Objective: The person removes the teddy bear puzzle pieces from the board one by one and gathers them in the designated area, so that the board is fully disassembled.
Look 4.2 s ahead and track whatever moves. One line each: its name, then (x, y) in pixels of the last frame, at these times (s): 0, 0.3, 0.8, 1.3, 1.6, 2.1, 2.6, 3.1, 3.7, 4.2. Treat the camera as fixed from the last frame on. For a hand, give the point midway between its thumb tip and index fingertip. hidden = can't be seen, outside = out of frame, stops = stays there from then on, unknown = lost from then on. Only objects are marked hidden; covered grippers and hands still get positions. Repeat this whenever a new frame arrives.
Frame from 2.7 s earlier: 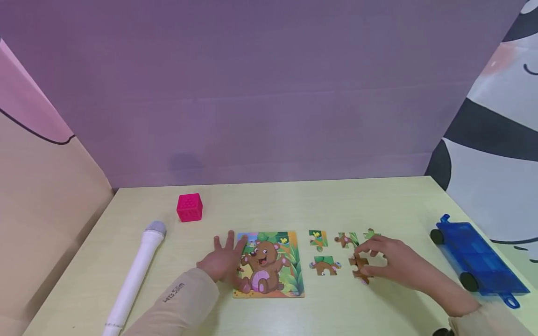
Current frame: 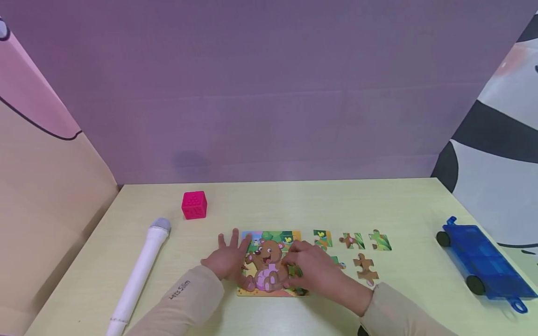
pink and brown bear belly puzzle piece: (271, 278) (271, 277) (293, 268) (331, 263) (365, 258) (391, 263) (392, 266) (393, 266) stops
right hand: (294, 273) (295, 274) (310, 266) (345, 260) (376, 258) (403, 262) (404, 263) (403, 257) (356, 252) unknown

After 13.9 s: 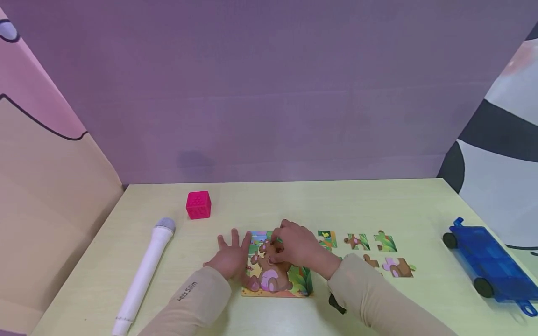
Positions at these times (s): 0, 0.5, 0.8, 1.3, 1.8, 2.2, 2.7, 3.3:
brown bear arm puzzle piece: (270, 251) (273, 250) (283, 251) (313, 259) (352, 273) (376, 292) (380, 300) (382, 302)
right hand: (282, 250) (284, 249) (295, 250) (324, 255) (360, 273) (383, 287) (390, 295) unknown

